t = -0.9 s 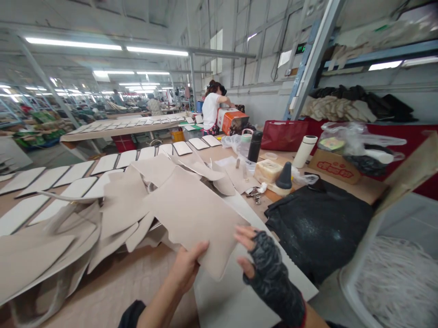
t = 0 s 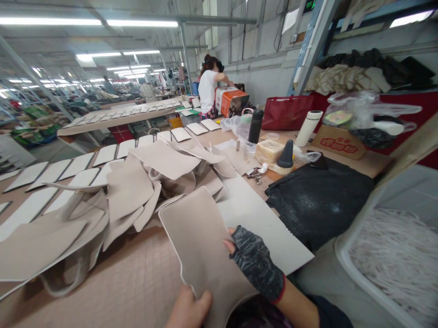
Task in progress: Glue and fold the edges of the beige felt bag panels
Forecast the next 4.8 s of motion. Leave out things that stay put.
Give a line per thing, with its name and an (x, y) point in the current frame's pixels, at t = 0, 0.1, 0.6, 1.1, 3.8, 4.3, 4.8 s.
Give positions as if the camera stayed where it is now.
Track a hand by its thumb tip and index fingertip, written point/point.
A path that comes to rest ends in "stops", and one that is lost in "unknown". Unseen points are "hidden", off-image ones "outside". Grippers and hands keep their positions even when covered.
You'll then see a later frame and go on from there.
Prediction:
beige felt bag panel: (204, 255) (207, 256) (209, 261) (214, 263) hidden hidden hidden
beige felt bag panel: (236, 158) (236, 158) (236, 158) (236, 158) hidden hidden (210, 226)
left hand: (213, 288)/(214, 283) (212, 290)/(215, 284) (209, 276)/(204, 267) (206, 276)/(204, 270) unknown
right hand: (228, 239)/(228, 236) (227, 239)/(228, 239) (228, 231)/(231, 239) (231, 221)/(234, 232) unknown

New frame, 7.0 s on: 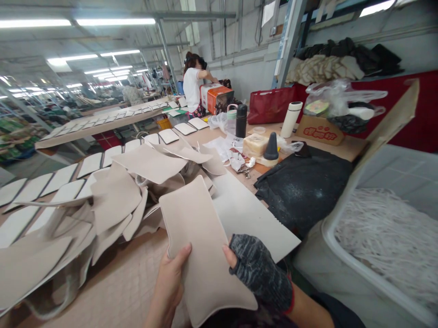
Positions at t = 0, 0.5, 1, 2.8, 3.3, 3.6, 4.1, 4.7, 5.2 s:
beige felt bag panel: (202, 248) (198, 236) (216, 249) hidden hidden hidden hidden hidden hidden
beige felt bag panel: (215, 164) (215, 164) (215, 164) (232, 166) (233, 196) (233, 218) (205, 246) (209, 250) (211, 250)
left hand: (193, 243)/(188, 237) (192, 238)/(186, 229) (205, 246)/(200, 232) (203, 226)/(208, 216) (209, 225)/(213, 221) (200, 214)/(210, 210) (202, 259)/(209, 246) (208, 268)/(210, 247) (207, 273)/(211, 257)
right hand: (226, 248)/(228, 259) (239, 262)/(237, 266) (235, 228)/(233, 234) (235, 164)/(231, 163) unknown

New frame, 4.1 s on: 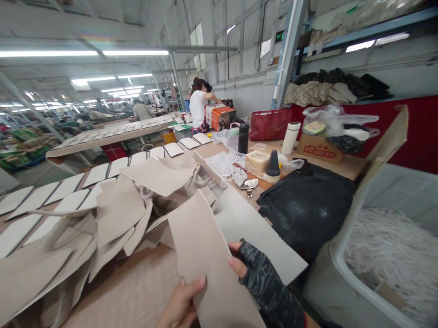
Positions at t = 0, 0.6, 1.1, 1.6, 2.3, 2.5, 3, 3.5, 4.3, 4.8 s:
beige felt bag panel: (209, 264) (213, 269) (216, 268) (223, 260) hidden hidden hidden hidden hidden hidden
beige felt bag panel: (208, 170) (208, 170) (208, 170) (208, 170) (208, 170) (208, 174) (207, 186) (221, 258) (220, 269) (219, 269)
left hand: (206, 277)/(213, 264) (212, 288)/(214, 266) (211, 294)/(215, 277) (216, 281)/(220, 268) (216, 261)/(222, 255) (212, 260)/(219, 255) (191, 236)/(199, 225) (205, 258)/(206, 246) (206, 269)/(204, 254) (203, 274)/(202, 261)
right hand: (232, 255)/(226, 247) (239, 252)/(236, 255) (239, 235)/(235, 238) (244, 239)/(243, 247) (253, 198)/(251, 199) unknown

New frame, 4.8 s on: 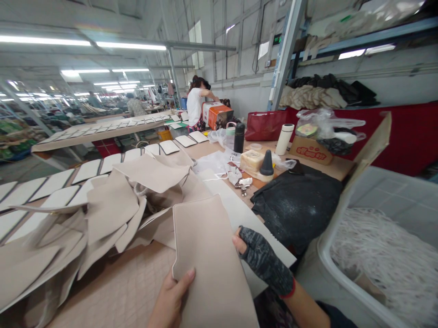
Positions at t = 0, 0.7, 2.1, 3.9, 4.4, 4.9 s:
beige felt bag panel: (153, 171) (153, 171) (153, 171) (150, 173) (210, 225) (203, 252)
left hand: (196, 269)/(195, 257) (197, 273)/(196, 261) (192, 255)/(186, 243) (155, 184)/(152, 179) (185, 252)/(187, 233) (184, 252)/(182, 242)
right hand: (234, 238)/(235, 247) (233, 224)/(233, 231) (233, 248)/(240, 265) (281, 228)/(277, 228) unknown

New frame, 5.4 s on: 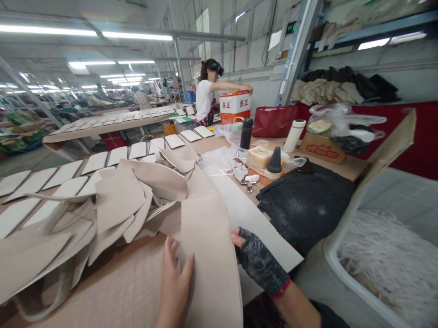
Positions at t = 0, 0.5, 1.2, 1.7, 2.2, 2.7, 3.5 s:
beige felt bag panel: (209, 251) (196, 265) (194, 269) (194, 268) (214, 275) (227, 260) (226, 258)
left hand: (193, 252)/(177, 237) (216, 254)/(208, 260) (202, 260)/(199, 269) (206, 253)/(205, 261) (187, 234)/(198, 224) (189, 242)/(199, 237) (205, 239)/(206, 244)
right hand: (232, 236)/(231, 248) (213, 255)/(214, 261) (217, 247)/(218, 251) (214, 259)/(216, 255) (227, 252)/(221, 244) (233, 236)/(231, 239) (241, 235)/(233, 226)

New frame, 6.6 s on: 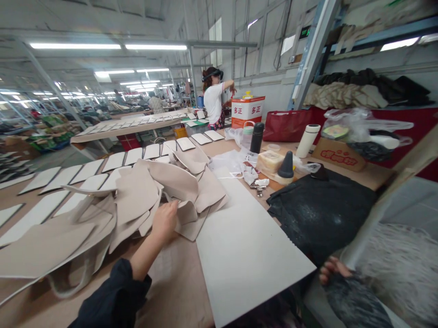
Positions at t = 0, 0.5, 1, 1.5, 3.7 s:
beige felt bag panel: (183, 217) (211, 257) (228, 255) (239, 257) (253, 272)
left hand: (173, 210)/(178, 203) (219, 243)/(220, 242) (182, 237)/(185, 229) (203, 238)/(205, 242) (218, 233)/(220, 227)

